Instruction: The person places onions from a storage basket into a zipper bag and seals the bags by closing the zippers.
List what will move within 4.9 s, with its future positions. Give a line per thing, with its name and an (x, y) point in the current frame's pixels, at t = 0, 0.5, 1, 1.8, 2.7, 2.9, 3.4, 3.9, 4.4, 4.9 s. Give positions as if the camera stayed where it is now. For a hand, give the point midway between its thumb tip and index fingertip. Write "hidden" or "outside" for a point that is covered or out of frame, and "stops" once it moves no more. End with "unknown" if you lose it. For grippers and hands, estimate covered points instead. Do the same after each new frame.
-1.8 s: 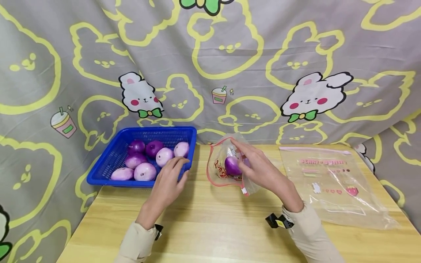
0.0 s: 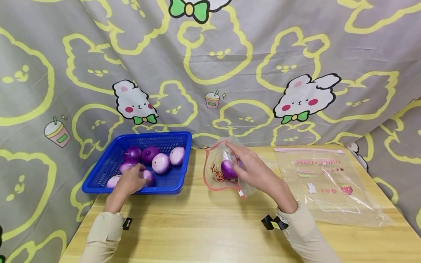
clear zipper bag with red rim: (226, 167) (227, 167) (228, 167) (227, 167) (227, 167) (227, 167) (229, 166) (230, 162) (231, 158) (233, 159)
pale purple onion: (145, 178) (147, 177) (147, 176) (148, 168) (178, 159) (187, 159) (217, 165) (230, 171) (232, 168) (233, 165)
left hand: (144, 176) (145, 175) (146, 172) (149, 166) (180, 160) (190, 159) (220, 163) (234, 171) (233, 170) (222, 167)
right hand: (230, 153) (231, 153) (231, 152) (231, 152) (232, 151) (231, 151) (231, 151) (233, 147) (237, 143) (242, 144)

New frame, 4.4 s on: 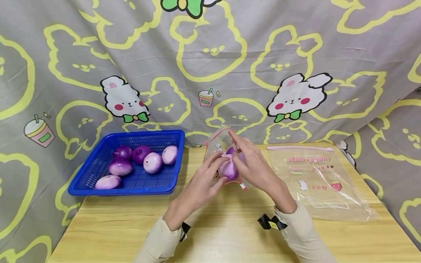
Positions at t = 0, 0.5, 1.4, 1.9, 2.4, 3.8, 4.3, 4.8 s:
left hand: (228, 169) (217, 166) (213, 169) (209, 177) (195, 174) (166, 162) (160, 158) (153, 164)
right hand: (232, 142) (237, 143) (231, 148) stops

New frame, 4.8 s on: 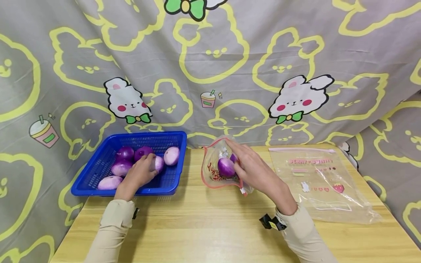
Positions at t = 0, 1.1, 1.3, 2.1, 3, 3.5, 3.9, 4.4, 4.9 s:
pale purple onion: (155, 164) (156, 164) (158, 162) (161, 157) (169, 153) (183, 153) (200, 158) (218, 168) (221, 168)
left hand: (155, 165) (156, 164) (158, 162) (162, 158) (171, 155) (184, 157) (201, 164) (220, 173) (220, 174)

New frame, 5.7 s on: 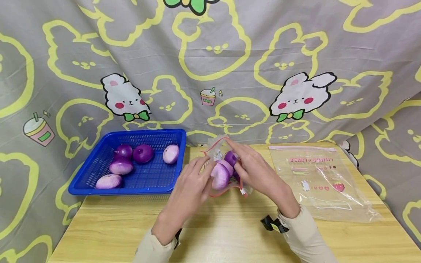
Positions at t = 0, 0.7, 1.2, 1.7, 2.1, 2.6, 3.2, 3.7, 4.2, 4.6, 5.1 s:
clear zipper bag with red rim: (228, 165) (230, 164) (234, 157) (238, 158) (237, 159) (235, 162) stops
pale purple onion: (219, 176) (229, 175) stops
left hand: (214, 172) (209, 166) (199, 160) (184, 152) (174, 150) (171, 151) (174, 154) (173, 157) stops
right hand: (231, 150) (239, 145) (246, 135) (247, 138) (245, 140) (243, 142) (241, 146) (241, 148) (241, 148) (242, 148) (245, 147)

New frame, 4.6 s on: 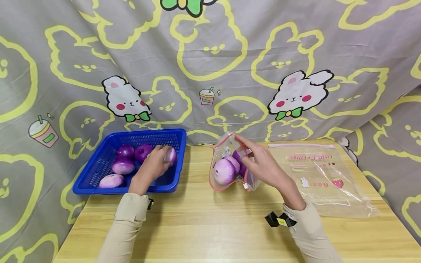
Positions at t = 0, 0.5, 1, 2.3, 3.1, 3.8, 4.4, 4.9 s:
pale purple onion: (168, 156) (168, 155) (168, 156) (190, 150) (222, 161) (221, 149) stops
left hand: (171, 156) (170, 156) (170, 156) (191, 155) (222, 171) (229, 178) (225, 174) (216, 169)

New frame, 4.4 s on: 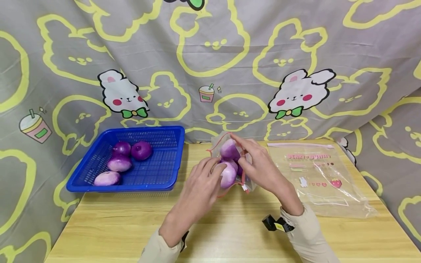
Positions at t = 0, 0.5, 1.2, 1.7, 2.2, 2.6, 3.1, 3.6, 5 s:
clear zipper bag with red rim: (232, 162) (234, 159) (229, 158) (226, 159) (223, 160) (222, 160) (223, 160) (223, 163) (226, 161)
left hand: (225, 173) (216, 168) (201, 165) (185, 172) (160, 174) (146, 175) (131, 174) (114, 175) (107, 175)
right hand: (237, 145) (243, 140) (240, 141) (235, 142) (230, 143) (227, 144) (227, 144) (228, 147) (233, 145)

